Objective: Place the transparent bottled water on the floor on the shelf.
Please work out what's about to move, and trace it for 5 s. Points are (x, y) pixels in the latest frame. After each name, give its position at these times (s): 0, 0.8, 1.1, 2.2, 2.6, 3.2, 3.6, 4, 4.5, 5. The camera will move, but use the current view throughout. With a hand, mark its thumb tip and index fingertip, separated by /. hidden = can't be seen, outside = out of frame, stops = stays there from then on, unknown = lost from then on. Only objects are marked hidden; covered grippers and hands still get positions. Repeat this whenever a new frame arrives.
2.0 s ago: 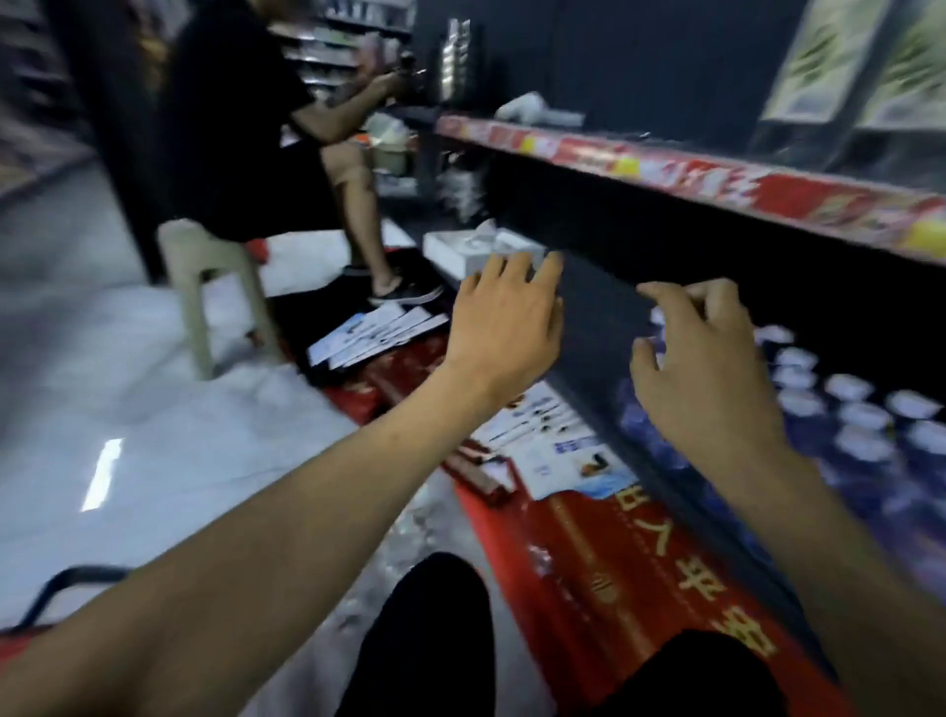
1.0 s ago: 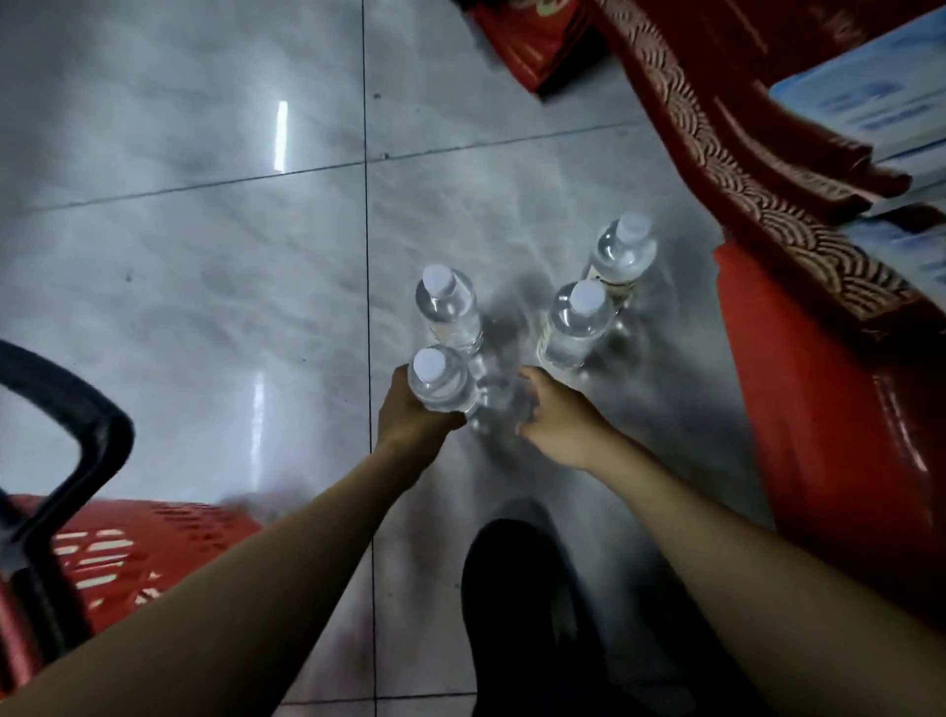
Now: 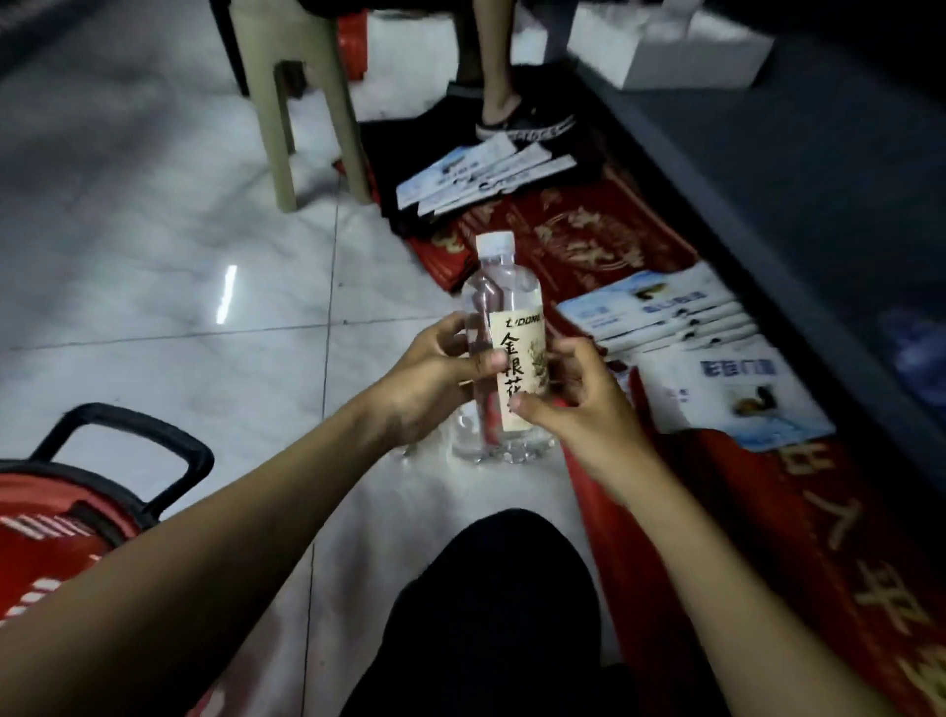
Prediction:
clear water bottle with floral label: hidden hidden hidden hidden hidden (632, 459) (388, 377) (391, 425) (429, 297) hidden
clear water bottle with floral label: (468, 427) (468, 427) (468, 427) (468, 427) (468, 427) (468, 427) (468, 427) (467, 421) (537, 325) hidden

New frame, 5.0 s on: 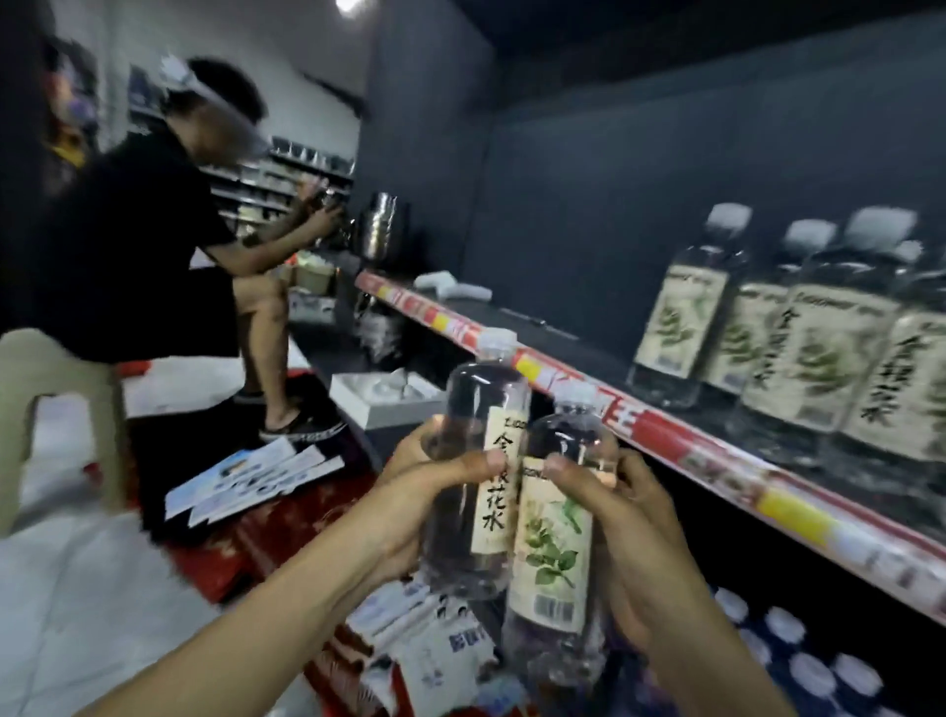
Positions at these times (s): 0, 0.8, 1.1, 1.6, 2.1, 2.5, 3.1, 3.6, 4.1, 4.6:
clear water bottle with floral label: (480, 466) (617, 291) (626, 293) (628, 285) (628, 290) (626, 290) hidden hidden hidden hidden
clear water bottle with floral label: (559, 532) (717, 320) (702, 309) (683, 299) (682, 304) (680, 304) hidden hidden hidden hidden
left hand: (507, 471)/(492, 439) (617, 293)/(624, 278) (619, 283)/(638, 282) (611, 343)/(611, 315) (606, 339)/(602, 316) (605, 343)/(605, 326) (241, 636)/(245, 580) outside outside outside
right hand: (542, 477)/(564, 434) (698, 261)/(798, 232) (702, 248)/(784, 237) (625, 329)/(746, 261) (658, 350)/(734, 287) (679, 356)/(716, 297) (332, 630)/(328, 579) outside outside outside

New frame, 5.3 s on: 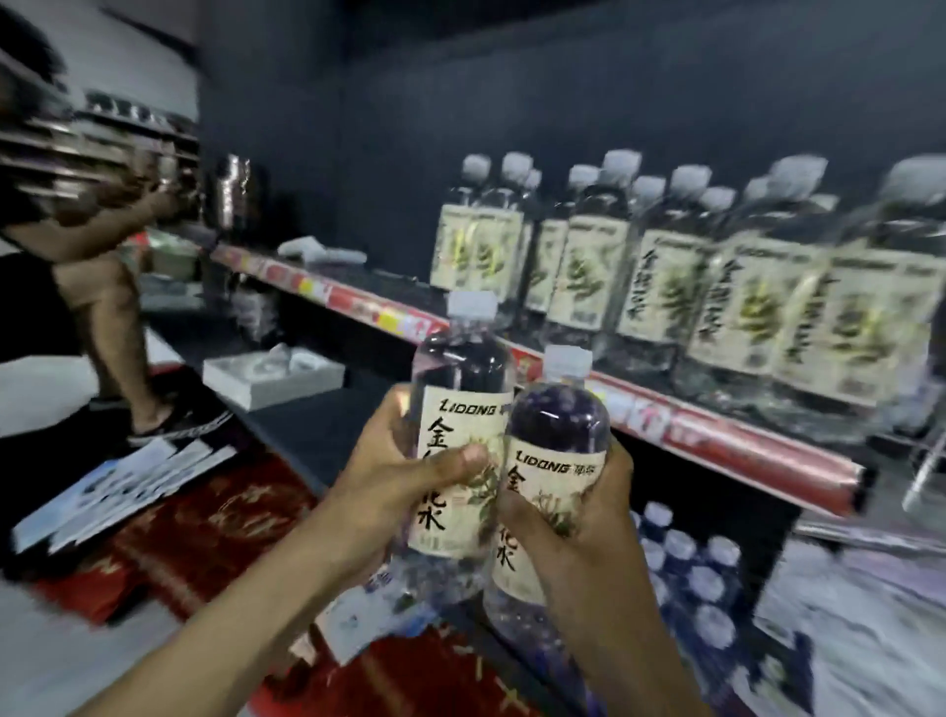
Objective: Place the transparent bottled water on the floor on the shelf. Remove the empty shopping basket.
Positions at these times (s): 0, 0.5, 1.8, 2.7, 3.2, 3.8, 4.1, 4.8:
clear water bottle with floral label: (455, 448) (592, 264) (524, 245) (530, 252) (529, 250) (529, 250) hidden hidden
clear water bottle with floral label: (544, 510) (681, 309) (642, 259) (629, 268) (633, 269) (633, 269) hidden hidden
left hand: (490, 466)/(458, 403) (595, 281)/(585, 239) (526, 226)/(496, 182) (529, 305)/(494, 248) (524, 311)/(495, 252) (352, 404)/(347, 346) outside unknown
right hand: (493, 487)/(568, 407) (628, 293)/(752, 228) (594, 265)/(632, 173) (590, 342)/(634, 252) (596, 345)/(632, 261) (447, 430)/(453, 371) (55, 606)/(47, 533) outside

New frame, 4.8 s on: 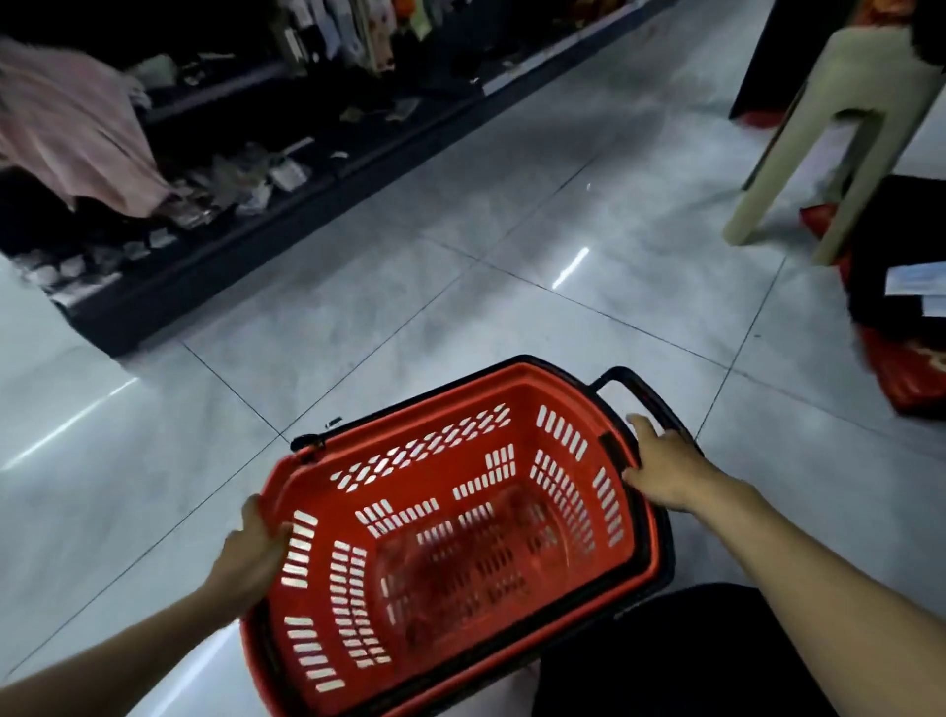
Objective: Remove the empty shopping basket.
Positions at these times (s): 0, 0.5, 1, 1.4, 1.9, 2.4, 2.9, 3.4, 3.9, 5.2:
red shopping basket with black handles: (451, 544) (691, 444) (865, 403) outside hidden outside outside outside hidden hidden
left hand: (298, 513)/(261, 499) (560, 374)/(540, 342) (704, 283)/(697, 245) outside outside outside unknown
right hand: (618, 470)/(630, 412) (855, 445)/(906, 401) outside unknown

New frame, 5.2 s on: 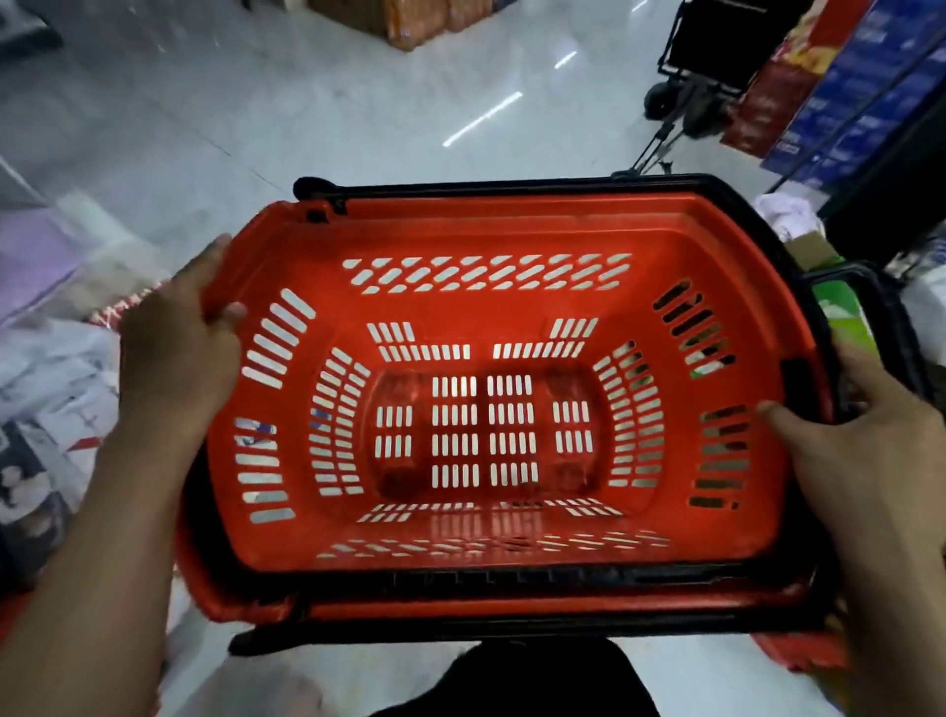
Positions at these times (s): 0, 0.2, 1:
red shopping basket with black handles: (500, 414) (518, 246) (470, 2)
left hand: (240, 299)/(215, 229) (305, 171)/(287, 112) outside
right hand: (761, 396)/(875, 312) (698, 229)/(784, 166) outside

